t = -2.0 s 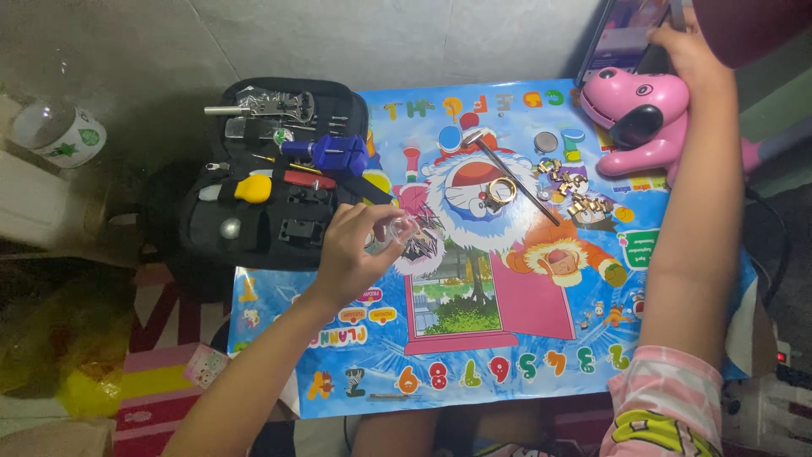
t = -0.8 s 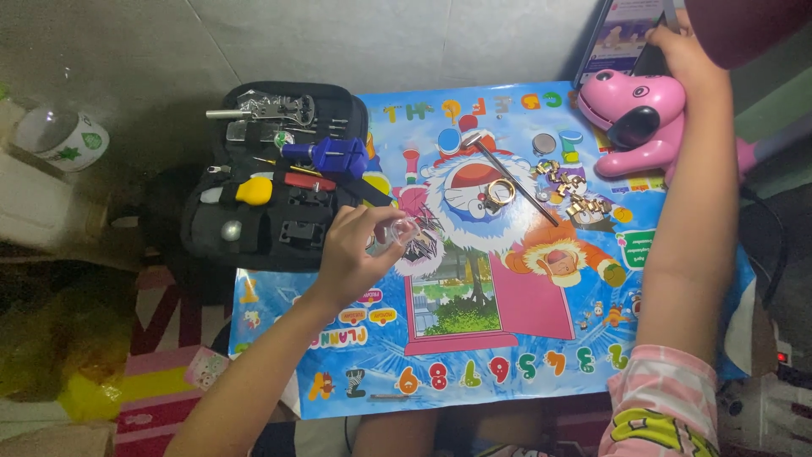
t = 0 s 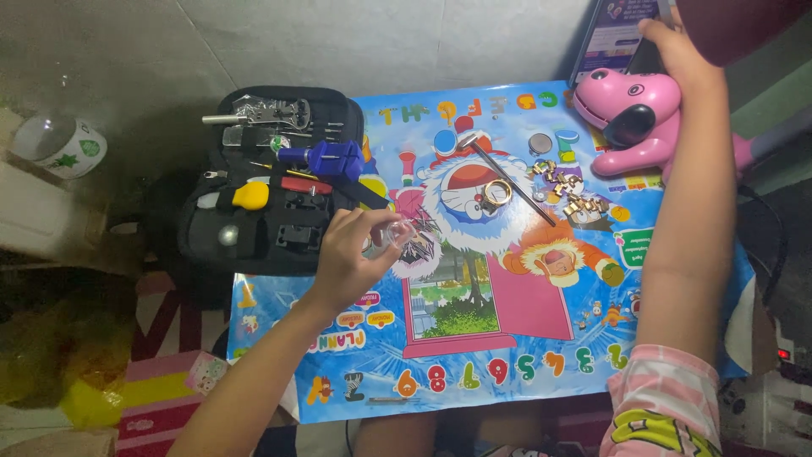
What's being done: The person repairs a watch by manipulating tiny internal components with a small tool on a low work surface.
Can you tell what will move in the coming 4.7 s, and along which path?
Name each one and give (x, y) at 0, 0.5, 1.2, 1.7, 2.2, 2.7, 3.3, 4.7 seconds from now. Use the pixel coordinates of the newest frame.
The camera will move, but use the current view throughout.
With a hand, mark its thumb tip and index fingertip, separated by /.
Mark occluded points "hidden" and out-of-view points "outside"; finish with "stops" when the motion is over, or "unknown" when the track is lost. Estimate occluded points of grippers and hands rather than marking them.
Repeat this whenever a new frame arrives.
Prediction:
small clear plastic container: (395, 235) (391, 233) (395, 233) (394, 233) (377, 228) (378, 224) (398, 240) (398, 220)
metal tweezers: (665, 11) hidden hidden hidden (680, 61) (447, 251) (470, 248) (496, 228)
left hand: (405, 239)/(398, 219) (402, 241)/(396, 217) (406, 240)/(399, 219) (411, 244)/(399, 217) (388, 236)/(384, 203) (386, 237)/(369, 181) (406, 258)/(399, 189) (407, 239)/(400, 195)
right hand: (645, 30)/(651, 18) (656, 16)/(656, 18) (644, 25)/(647, 16) (668, 22)/(687, 4) (684, 83)/(687, 64) (479, 223)/(465, 230) (451, 227)/(447, 227) (480, 207)/(472, 200)

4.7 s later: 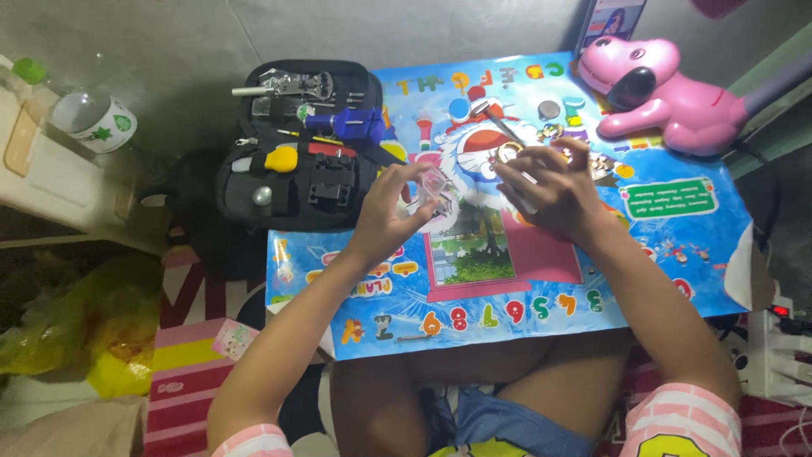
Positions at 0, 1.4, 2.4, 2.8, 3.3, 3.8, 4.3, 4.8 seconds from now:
small clear plastic container: (429, 185) (417, 190) (429, 199) (429, 215) (417, 189) (421, 186) (429, 201) (426, 210)
metal tweezers: (518, 193) (487, 196) (509, 206) (485, 219) (521, 181) (517, 176) (509, 207) (492, 215)
left hand: (438, 203)/(430, 163) (432, 205)/(416, 170) (440, 215)/(434, 177) (441, 223)/(446, 194) (426, 202)/(414, 167) (426, 202)/(414, 165) (435, 216)/(431, 181) (434, 216)/(435, 189)
right hand: (502, 175)/(495, 168) (470, 190)/(464, 190) (490, 199)/(475, 195) (466, 211)/(455, 210) (498, 177)/(493, 179) (495, 173)/(491, 180) (491, 201)/(477, 201) (475, 208)/(461, 207)

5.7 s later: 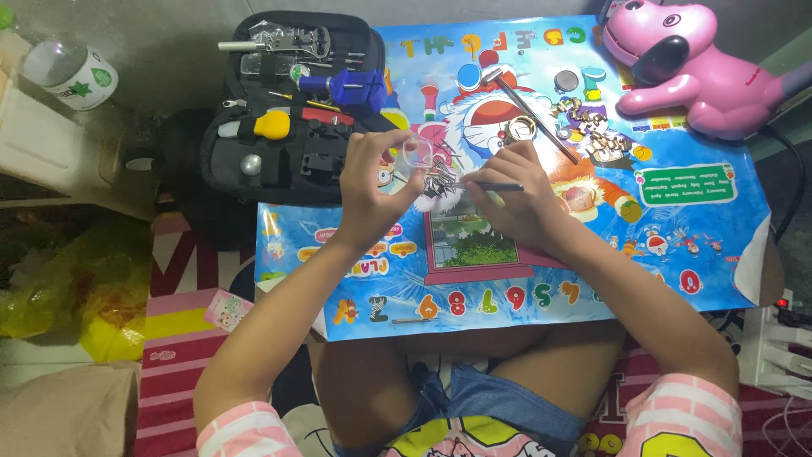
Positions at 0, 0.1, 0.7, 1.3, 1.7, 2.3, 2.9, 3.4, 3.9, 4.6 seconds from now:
small clear plastic container: (416, 155) (417, 156) (433, 170) (437, 189) (423, 157) (425, 158) (431, 164) (435, 168) (436, 193) (434, 169)
metal tweezers: (488, 185) (488, 187) (548, 171) (484, 191) (512, 185) (486, 184) (485, 182) (540, 170) (479, 204) (505, 181)
left hand: (427, 168)/(411, 132) (427, 169)/(413, 132) (441, 182)/(437, 145) (449, 196)/(454, 167) (427, 170)/(417, 136) (431, 172)/(420, 139) (433, 172)/(429, 142) (436, 180)/(433, 148) (446, 194)/(451, 166) (431, 177)/(422, 144)
right hand: (466, 178)/(461, 181) (465, 179)/(460, 182) (518, 160)/(501, 157) (462, 184)/(455, 183) (485, 174)/(479, 178) (464, 176)/(459, 177) (463, 174)/(458, 178) (513, 158)/(498, 158) (456, 192)/(450, 194) (482, 168)/(481, 178)

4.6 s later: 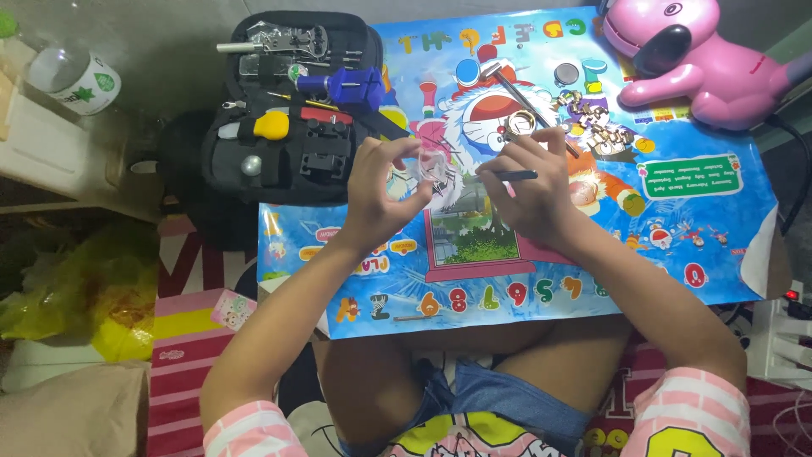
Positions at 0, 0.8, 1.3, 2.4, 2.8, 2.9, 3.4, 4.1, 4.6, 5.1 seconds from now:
small clear plastic container: (433, 165) (433, 167) (437, 173) (432, 182) (439, 197) (436, 191) (431, 166) (432, 169) (432, 184) (439, 194)
metal tweezers: (505, 176) (482, 187) (470, 199) (492, 211) (488, 206) (510, 204) (500, 186) (495, 189) (532, 203) (482, 198)
left hand: (430, 173)/(420, 141) (433, 176)/(425, 143) (434, 179)/(432, 148) (444, 190)/(445, 160) (450, 197)/(453, 173) (445, 194)/(448, 167) (429, 174)/(422, 141) (433, 178)/(427, 148) (446, 192)/(446, 158) (455, 201)/(457, 167)
right hand: (481, 164)/(480, 174) (464, 169)/(472, 181) (461, 181)/(461, 190) (473, 197)/(461, 196) (464, 193)/(456, 197) (485, 189)/(474, 193) (477, 172)/(480, 180) (475, 175)/(471, 183) (503, 190)/(487, 187) (454, 192)/(454, 195)

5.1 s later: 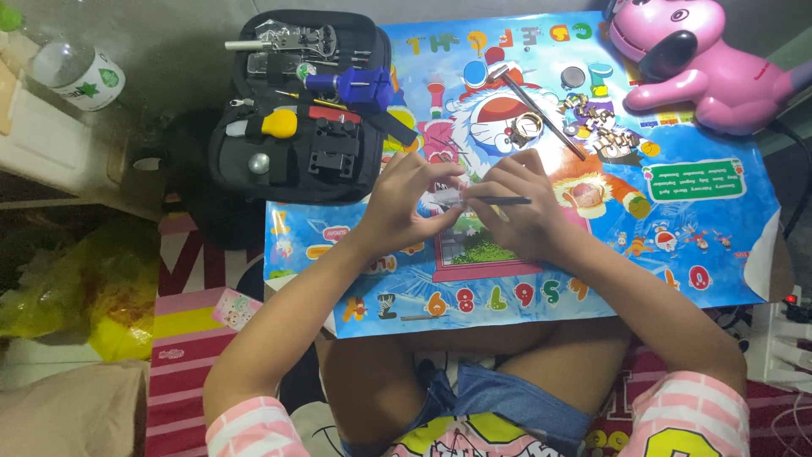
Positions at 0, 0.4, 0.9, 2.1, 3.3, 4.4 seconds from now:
small clear plastic container: (448, 196) (442, 177) stops
metal tweezers: (491, 199) (534, 194) (521, 182) (497, 209) (549, 188) (523, 195)
left hand: (463, 202)/(466, 168) (448, 186)/(445, 152) stops
right hand: (464, 193)/(463, 196) (510, 185)/(500, 188) (500, 178)/(501, 184) (483, 205)/(500, 209) (528, 185)/(549, 210) (506, 186)/(530, 200)

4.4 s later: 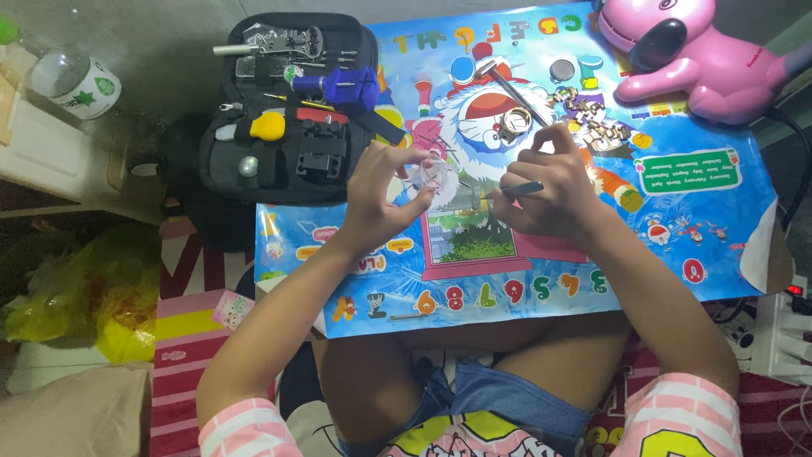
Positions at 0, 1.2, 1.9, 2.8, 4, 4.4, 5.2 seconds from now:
small clear plastic container: (430, 175) (427, 169) (429, 168) (436, 183) (445, 203) (448, 206) (408, 143)
metal tweezers: (511, 192) (511, 173) (492, 195) (557, 185) (501, 214) (500, 216) (486, 177)
left hand: (434, 183)/(429, 154) (431, 184)/(419, 144) (431, 182)/(419, 142) (440, 193)/(438, 157) (454, 210)/(460, 182) (453, 210)/(461, 184) (417, 154)/(393, 120)
right hand: (494, 183)/(519, 196) (483, 173)/(505, 189) (462, 200)/(483, 209) (514, 186)/(510, 199) (460, 204)/(477, 211) (459, 207)/(476, 212) (454, 176)/(470, 185)

